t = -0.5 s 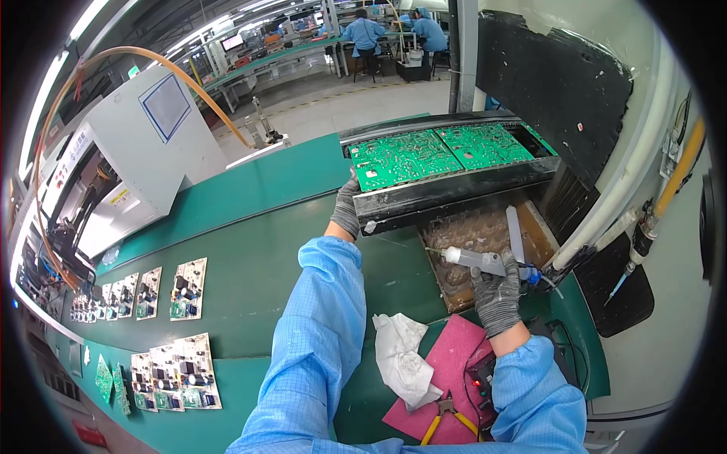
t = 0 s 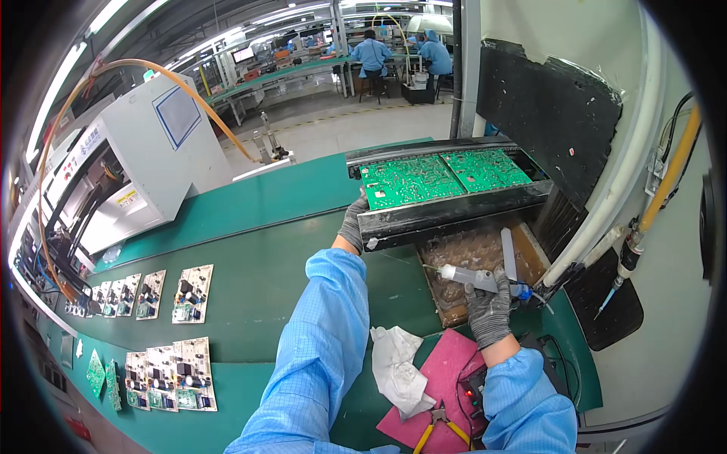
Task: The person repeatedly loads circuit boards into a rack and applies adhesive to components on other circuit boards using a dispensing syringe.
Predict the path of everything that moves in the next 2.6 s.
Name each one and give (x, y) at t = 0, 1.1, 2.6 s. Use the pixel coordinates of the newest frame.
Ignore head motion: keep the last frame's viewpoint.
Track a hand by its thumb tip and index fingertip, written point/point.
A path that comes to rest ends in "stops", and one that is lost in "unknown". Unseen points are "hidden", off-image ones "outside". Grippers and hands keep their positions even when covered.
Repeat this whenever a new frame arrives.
green circuit board: (411, 182) (380, 212) (380, 212)
right hand: (501, 273)/(495, 271) (491, 270)/(496, 255) (494, 270)/(488, 266)

